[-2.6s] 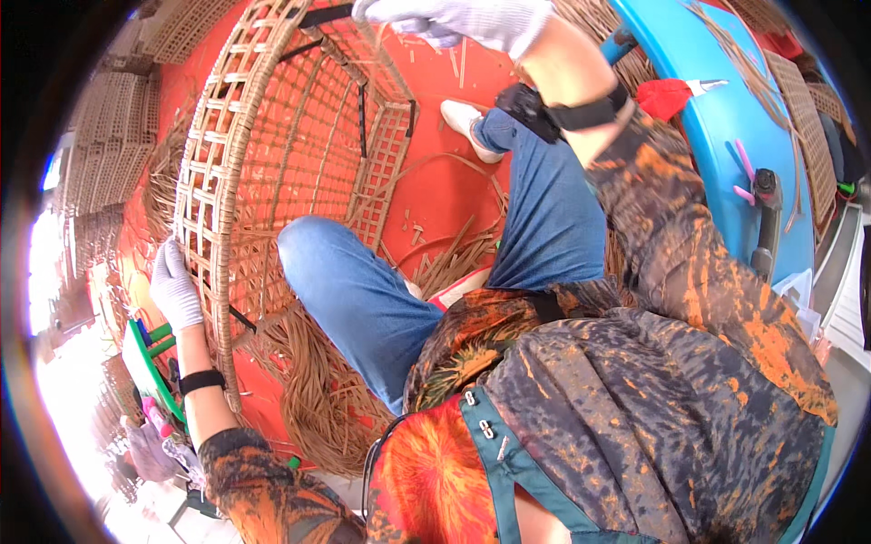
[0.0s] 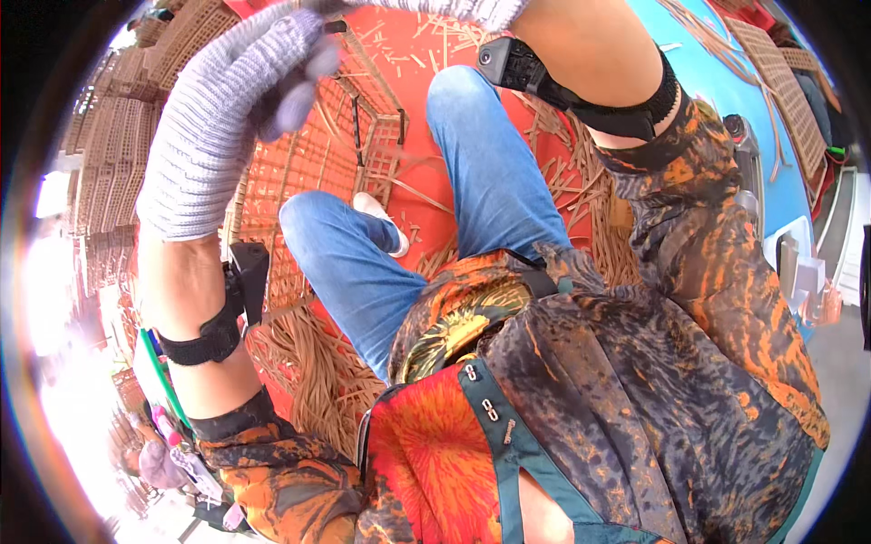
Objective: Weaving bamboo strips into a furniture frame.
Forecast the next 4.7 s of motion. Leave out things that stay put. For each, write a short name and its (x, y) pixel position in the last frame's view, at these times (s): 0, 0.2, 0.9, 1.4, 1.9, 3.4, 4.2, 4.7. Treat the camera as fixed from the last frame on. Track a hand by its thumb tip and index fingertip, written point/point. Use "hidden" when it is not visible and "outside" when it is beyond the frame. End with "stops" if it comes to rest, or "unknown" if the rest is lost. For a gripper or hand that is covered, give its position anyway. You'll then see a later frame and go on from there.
woven bamboo furniture frame: (310, 170) (310, 170) (310, 170) (310, 170) (310, 170) (310, 170) (266, 168) (267, 134)
long bamboo strip: (340, 34) (206, 59) (342, 155) (410, 226) (355, 69) (275, 36) (349, 107) (386, 180)
left hand: (282, 23)/(309, 23) (209, 99)/(231, 99) (355, 192)/(334, 159) (366, 220)/(383, 173) (327, 187)/(337, 186) (251, 206)/(248, 174) (170, 172)/(175, 165) (144, 199)/(148, 177)
right hand: outside outside (430, 98)/(360, 88) (440, 222)/(399, 236) outside (318, 37)/(315, 52) (348, 120)/(353, 122) (390, 183)/(396, 185)

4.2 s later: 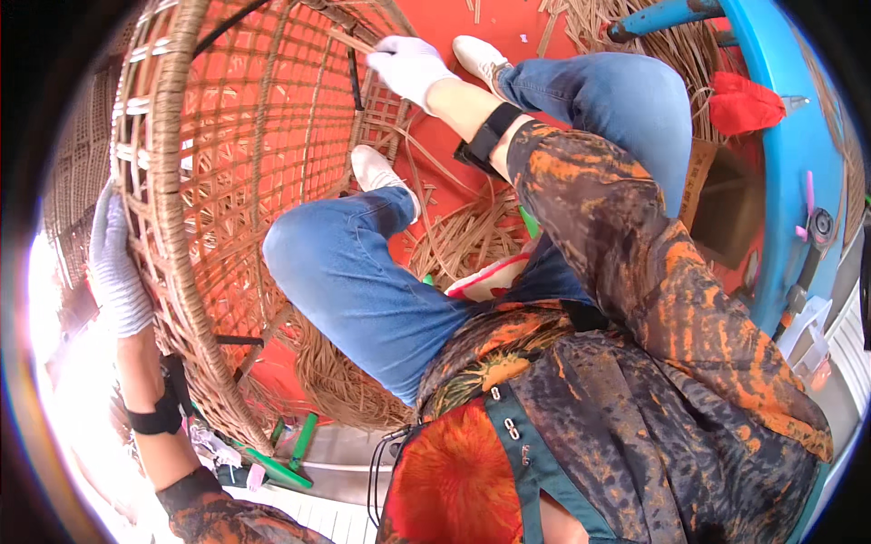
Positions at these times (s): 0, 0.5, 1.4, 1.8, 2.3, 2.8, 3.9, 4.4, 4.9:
woven bamboo furniture frame: (252, 170) (235, 150) (193, 183) (229, 195) (297, 183) (374, 175) (389, 197) (383, 205) (402, 205)
long bamboo strip: (365, 48) (403, 127) (408, 129) (238, 129) (242, 116) (331, 109) (304, 165) (271, 164) (277, 190)
left hand: (117, 200)/(124, 178) (93, 269)/(90, 230) unknown
right hand: (364, 67)/(369, 67) (409, 132)/(415, 132) (432, 134)/(440, 133) (252, 140)/(245, 138) (260, 140)/(247, 124) (358, 104)/(340, 106) (353, 170)/(321, 147) (338, 153)/(313, 156) (447, 145)/(428, 129)

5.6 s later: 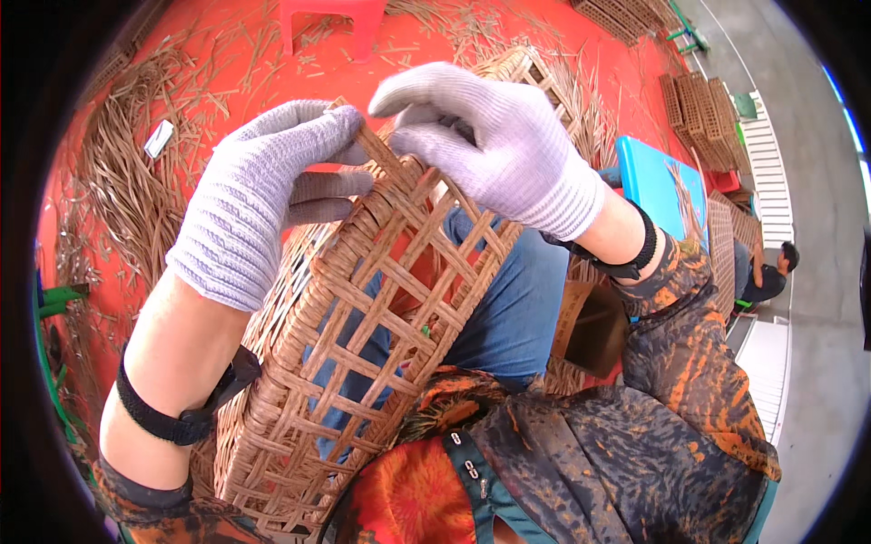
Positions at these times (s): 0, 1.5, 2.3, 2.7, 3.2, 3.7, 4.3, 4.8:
woven bamboo furniture frame: (381, 299) (400, 246) (423, 282) (410, 287) (328, 216) (261, 195) (250, 168) (243, 174)
long bamboo strip: (374, 147) (568, 194) (480, 173) (431, 151) (301, 89) (311, 152) (304, 167) (270, 91)
left hand: (333, 112)/(347, 123) (394, 336)/(404, 237) (392, 280)/(390, 187) (388, 233)/(385, 145) (319, 139)/(320, 90) (213, 99)/(223, 69) (172, 69)/(186, 47) (163, 58)/(178, 39)
right hand: (395, 153)/(379, 119) (488, 187)/(473, 169) (444, 169)/(429, 164) (427, 151)/(405, 134) (509, 183)/(507, 172) (348, 182)/(347, 180) (340, 96)/(335, 90) (254, 89)/(266, 72)

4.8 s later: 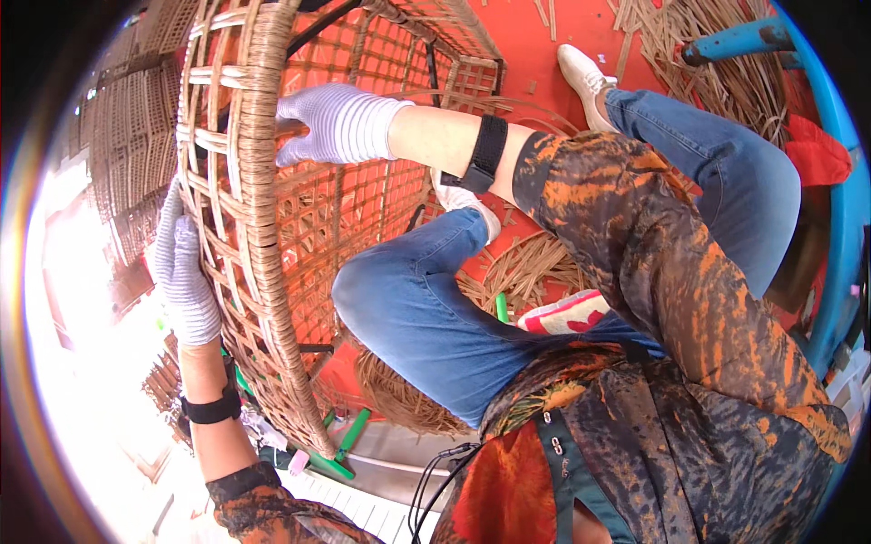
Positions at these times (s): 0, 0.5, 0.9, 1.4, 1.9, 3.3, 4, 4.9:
woven bamboo furniture frame: (320, 204) (316, 218) (327, 186) (321, 190) (332, 187) (336, 148) (305, 124) (292, 105)
long bamboo strip: (293, 129) (470, 152) (386, 170) (341, 127) (414, 108) (402, 90) (439, 202) (439, 202)
red plastic chair: (300, 28) (300, 28) (300, 28) (300, 28) (300, 28) (300, 28) (300, 28) outside
left hand: (185, 216)/(184, 180) (192, 225)/(190, 194) (187, 208)/(190, 172) (181, 215)/(183, 180) (178, 204)/(180, 171) (220, 176)/(200, 139) (205, 262)/(186, 223) (181, 237)/(174, 244)
right hand: (276, 144)/(278, 116) (599, 168)/(598, 163) (316, 111)/(320, 92) (381, 125)/(358, 121) (484, 107)/(485, 103) (533, 125)/(542, 128) outside outside

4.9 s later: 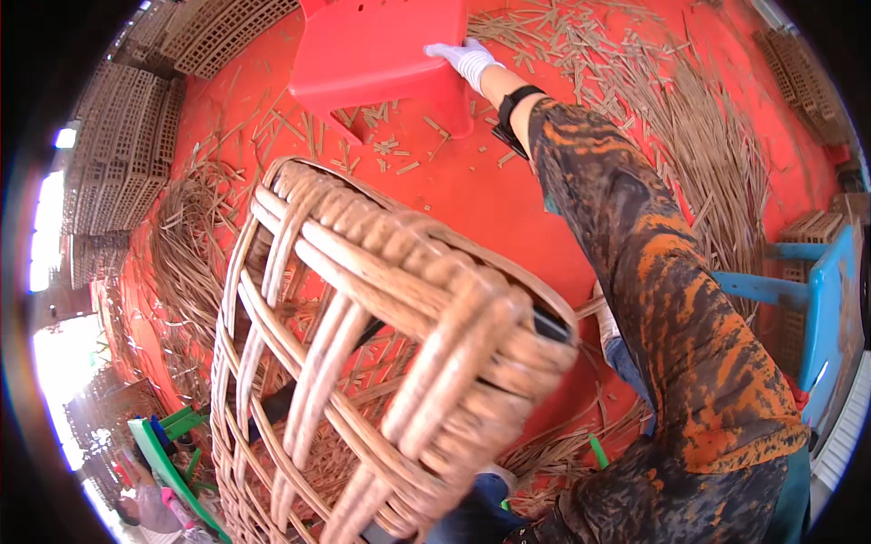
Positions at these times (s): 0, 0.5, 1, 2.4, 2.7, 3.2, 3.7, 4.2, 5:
woven bamboo furniture frame: (361, 367) (382, 351) (400, 368) (372, 364) (363, 357) stops
long bamboo strip: (588, 310) (588, 310) (588, 310) (588, 310) (588, 310) (588, 310) (588, 310) (588, 310) (308, 346)
red plastic chair: (381, 52) (341, 77) (288, 109) (174, 335) stops
left hand: outside outside outside (319, 540)/(281, 536) outside outside outside outside (289, 414)/(277, 401)
right hand: (426, 50)/(458, 45) (400, 128)/(416, 87) (521, 199)/(507, 194) (735, 351)/(728, 314) (700, 339)/(701, 324) (709, 355)/(711, 340) (759, 416)/(765, 397) (687, 512)/(692, 500) (343, 449)/(342, 426)

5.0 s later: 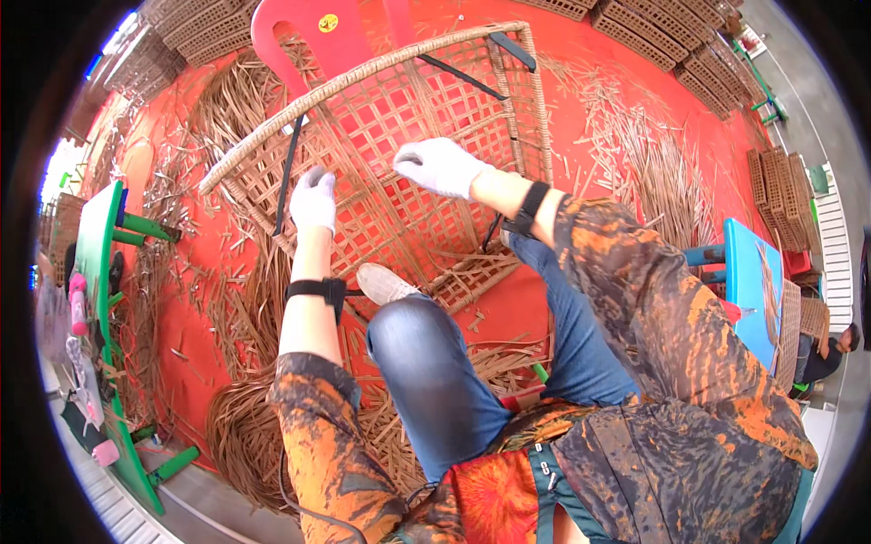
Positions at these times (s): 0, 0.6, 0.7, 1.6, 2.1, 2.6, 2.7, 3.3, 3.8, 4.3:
long bamboo strip: (367, 156) (380, 159) (376, 158) (364, 194) (371, 135) (362, 148) (362, 147) (363, 177) (341, 151) (287, 199)
left hand: (330, 175)/(321, 168) (360, 174)/(361, 168) (354, 176)/(355, 170) (354, 184)/(367, 186) (343, 169)/(336, 170) (336, 159)/(333, 157) (333, 152)/(333, 148) (351, 142)/(350, 144) (367, 153)/(378, 158) (299, 110)/(293, 100)
right hand: (399, 167)/(398, 166) (395, 161)/(393, 164) (396, 174)/(397, 184) (426, 236)/(432, 234) (399, 135)/(396, 146) (404, 149)/(400, 158) (405, 149)/(400, 158) (398, 179)/(403, 186) (377, 144)/(358, 133) (332, 159)/(327, 158)

